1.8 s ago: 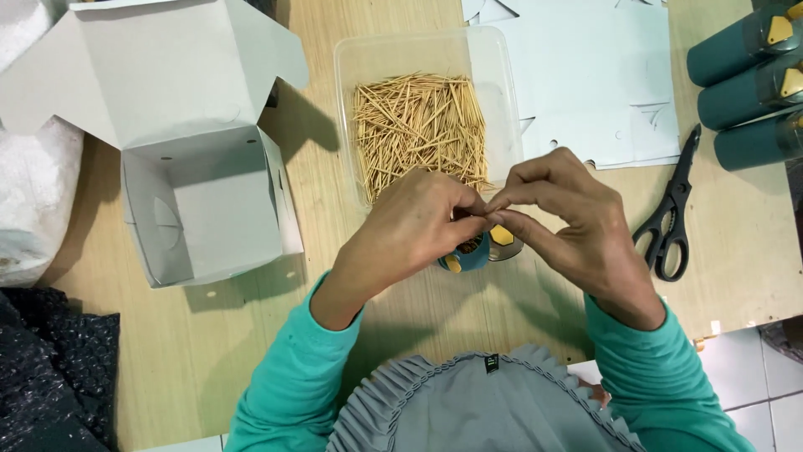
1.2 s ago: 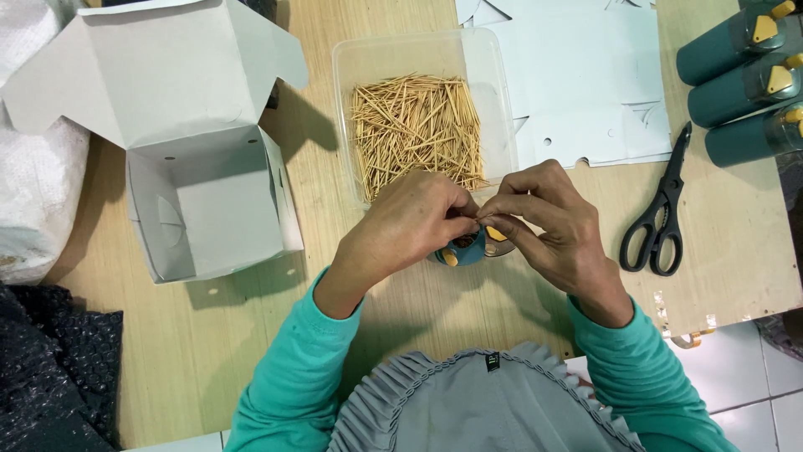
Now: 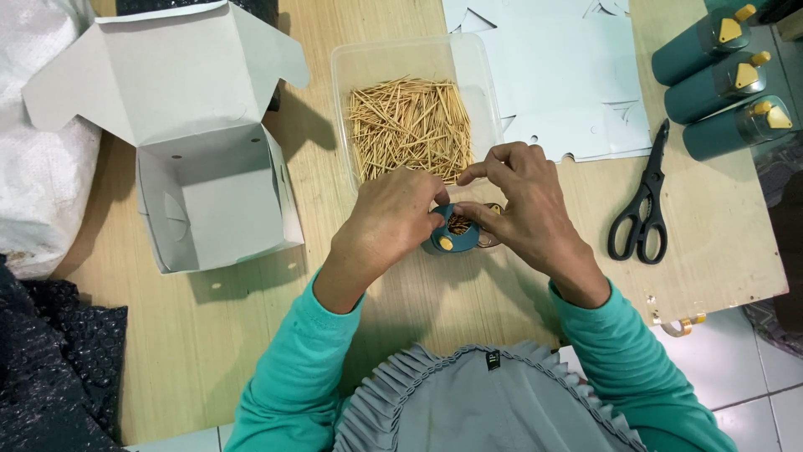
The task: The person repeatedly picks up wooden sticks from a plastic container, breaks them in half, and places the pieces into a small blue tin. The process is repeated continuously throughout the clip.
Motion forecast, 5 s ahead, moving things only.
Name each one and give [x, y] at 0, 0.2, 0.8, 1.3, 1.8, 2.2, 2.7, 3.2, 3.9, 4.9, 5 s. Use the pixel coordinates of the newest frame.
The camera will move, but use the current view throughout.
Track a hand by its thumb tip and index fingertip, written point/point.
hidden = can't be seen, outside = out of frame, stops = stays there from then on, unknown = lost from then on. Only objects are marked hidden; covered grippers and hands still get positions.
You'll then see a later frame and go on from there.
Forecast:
small bunch of wooden toothpicks: hidden hidden hidden hidden hidden hidden [408, 120] [422, 108] [419, 108] [412, 114] [412, 113]
left hand: [438, 217]/[439, 209] [436, 216]/[434, 205] [435, 217]/[430, 207] [415, 182]/[415, 188] [382, 151]/[406, 101] [388, 137]/[407, 103] [369, 96]/[385, 66] [418, 103]/[425, 94] [411, 100]/[414, 112] [410, 97]/[414, 105] [409, 95]/[414, 102]
right hand: [458, 206]/[464, 182] [457, 206]/[463, 176] [456, 208]/[462, 174] [461, 171]/[457, 170] [449, 127]/[436, 126] [432, 178]/[430, 156] [424, 128]/[433, 137] [424, 123]/[430, 133] [423, 128]/[422, 125] [431, 112]/[444, 116] [430, 121]/[444, 120]

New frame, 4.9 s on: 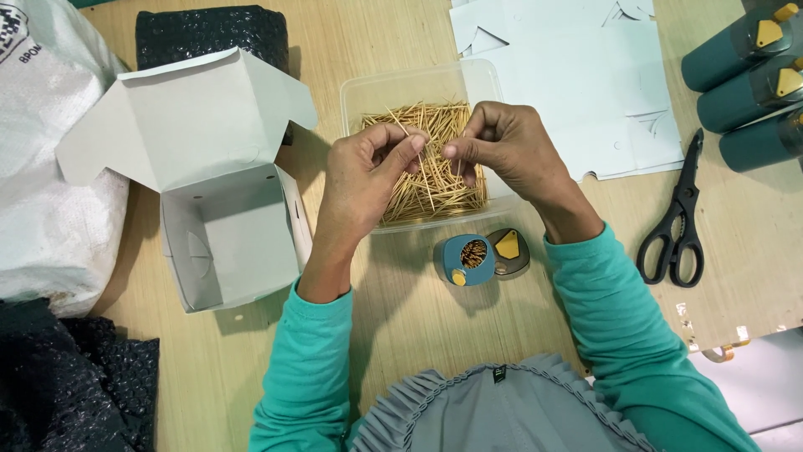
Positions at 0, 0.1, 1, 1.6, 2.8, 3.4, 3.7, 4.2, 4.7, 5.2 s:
small bunch of wooden toothpicks: [423, 153] [422, 153] [432, 151] [432, 153] [431, 154] [441, 158] [436, 155] [454, 179] [471, 214] [482, 245]
left hand: [419, 139]/[424, 145] [418, 137]/[424, 142] [441, 167]/[446, 165] [429, 141]/[419, 94] [425, 137]/[430, 149] [452, 162]/[455, 161] [429, 160]/[438, 158] [457, 185]/[465, 184] [486, 227]/[484, 227] [484, 257]/[483, 256]
right hand: [442, 150]/[456, 152] [441, 159]/[456, 156] [429, 147]/[426, 131] [434, 153]/[426, 146] [431, 158]/[426, 163] [441, 139]/[433, 136] [456, 111]/[432, 125] [465, 141]/[443, 108] [467, 207]/[459, 180] [490, 246]/[485, 238]

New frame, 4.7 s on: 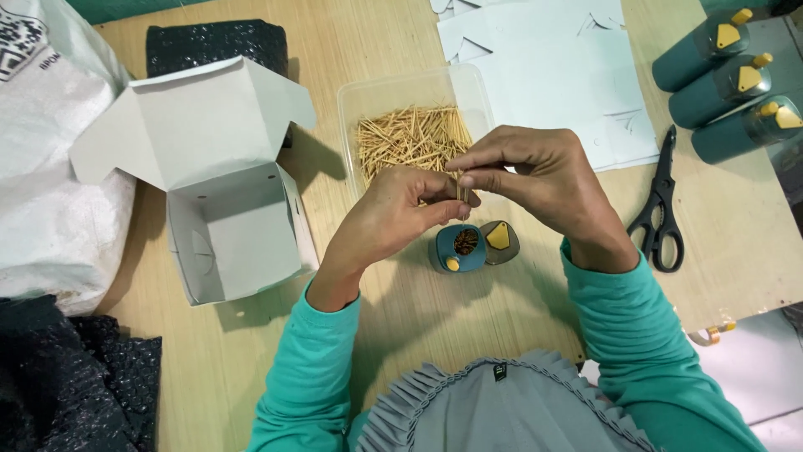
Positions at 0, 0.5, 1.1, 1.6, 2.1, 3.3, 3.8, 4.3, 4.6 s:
small bunch of wooden toothpicks: [460, 195] [473, 228] [464, 243] hidden hidden hidden hidden hidden hidden
left hand: [475, 208]/[474, 209] [475, 241]/[474, 242] [455, 238]/[455, 238] [455, 240]/[462, 240] [453, 239]/[461, 242] [447, 236]/[452, 236] [447, 236]/[455, 236] [416, 181]/[432, 177] [415, 192]/[420, 195]
right hand: [457, 187]/[449, 162] [480, 227]/[474, 218] [477, 243]/[467, 238] [473, 251]/[465, 245] [465, 248]/[462, 242] [461, 237]/[462, 232] [460, 244]/[468, 234] [482, 177]/[482, 174] [453, 176]/[455, 174]

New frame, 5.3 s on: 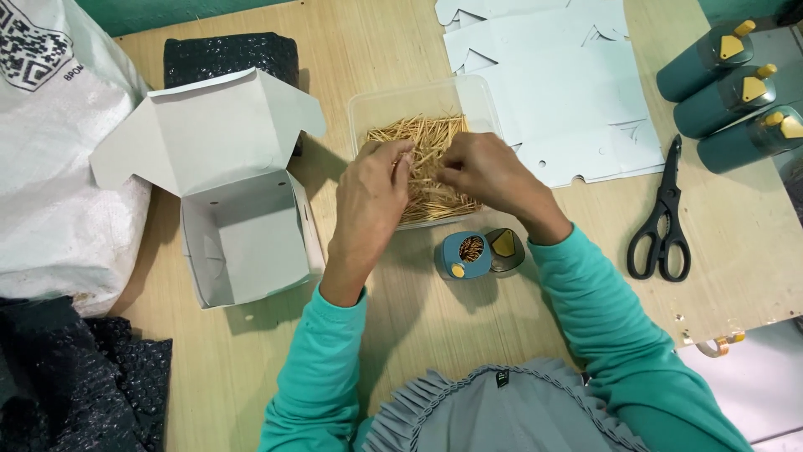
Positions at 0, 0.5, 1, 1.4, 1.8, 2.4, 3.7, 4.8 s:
left hand: [401, 157]/[408, 143] [423, 158]/[431, 149] [420, 150]/[427, 149] [414, 154]/[422, 152] [428, 165]/[434, 169] [434, 167]/[443, 165] [384, 191]/[387, 185] [422, 155]/[426, 149]
right hand: [435, 169]/[448, 183] [433, 171]/[441, 175] [424, 182]/[431, 180] [431, 166]/[438, 172] [438, 149]/[450, 166] [462, 144]/[476, 156] [439, 201]/[446, 197] [443, 155]/[439, 100]

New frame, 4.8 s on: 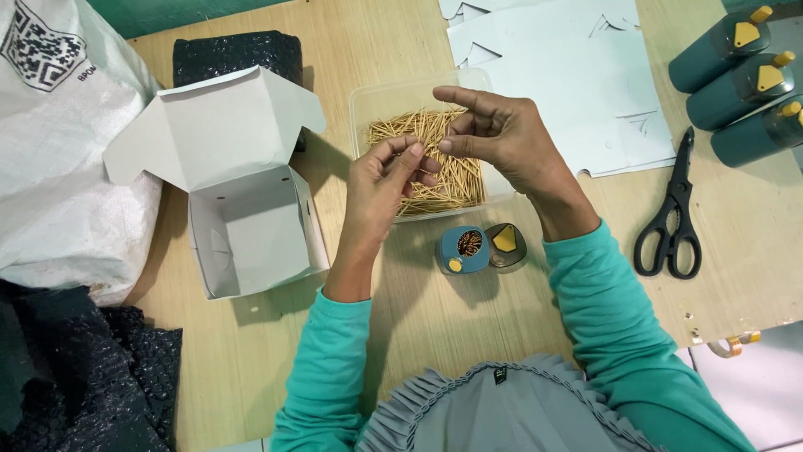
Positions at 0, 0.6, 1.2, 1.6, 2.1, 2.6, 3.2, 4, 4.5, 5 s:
small bunch of wooden toothpicks: [429, 149] [436, 154] [435, 165] [416, 167] [412, 168] [400, 164] [412, 157] [467, 201] [485, 225] [470, 241]
left hand: [419, 148]/[425, 142] [439, 157]/[440, 153] [445, 172]/[442, 164] [417, 161]/[416, 160] [411, 157]/[411, 162] [394, 152]/[397, 156] [407, 161]/[408, 162] [471, 208]/[474, 207] [486, 229]/[492, 222] [462, 232]/[469, 228]
right hand: [440, 148]/[436, 92] [430, 153]/[430, 91] [427, 163]/[424, 105] [430, 152]/[424, 137] [428, 200]/[423, 198] [402, 173]/[406, 173] [431, 144]/[434, 145] [469, 191]/[463, 173] [492, 217]/[490, 208] [483, 226]/[482, 226]

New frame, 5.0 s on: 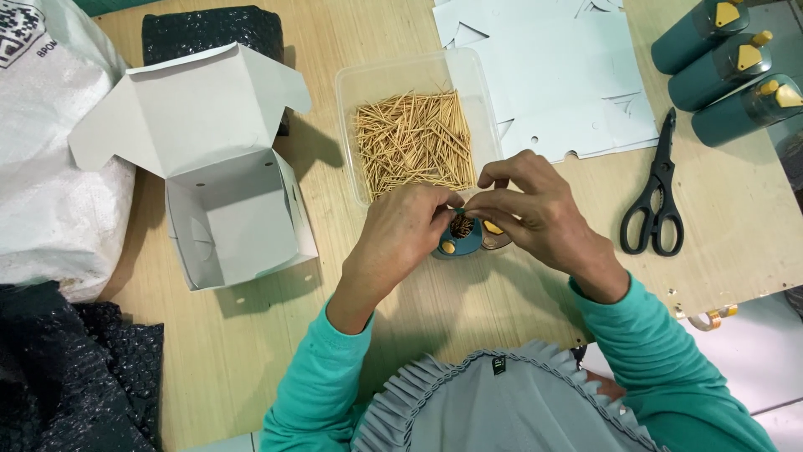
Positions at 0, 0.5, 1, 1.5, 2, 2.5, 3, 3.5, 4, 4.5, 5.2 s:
blue toothpick dispenser with open top: [458, 235] [458, 235] [458, 235] [458, 235] [454, 229] [476, 239] [475, 222] [454, 240] stops
left hand: [451, 213]/[459, 210] [445, 219]/[452, 219] [444, 220]/[450, 216] [444, 218]/[449, 214] [448, 274]/[428, 197] [441, 249]/[473, 209] [477, 249]/[462, 181] [392, 253]/[396, 223] [411, 169]/[411, 184] [408, 189]/[408, 194] [421, 144]/[427, 139]
right hand: [473, 207]/[472, 206] [465, 212]/[464, 202] [463, 212]/[471, 208] [464, 208]/[476, 198] [481, 224]/[480, 191] [506, 274]/[509, 225] [507, 234]/[500, 190] [523, 214]/[513, 204] [446, 175]/[442, 176] [449, 181]/[444, 180] [430, 138]/[421, 123]

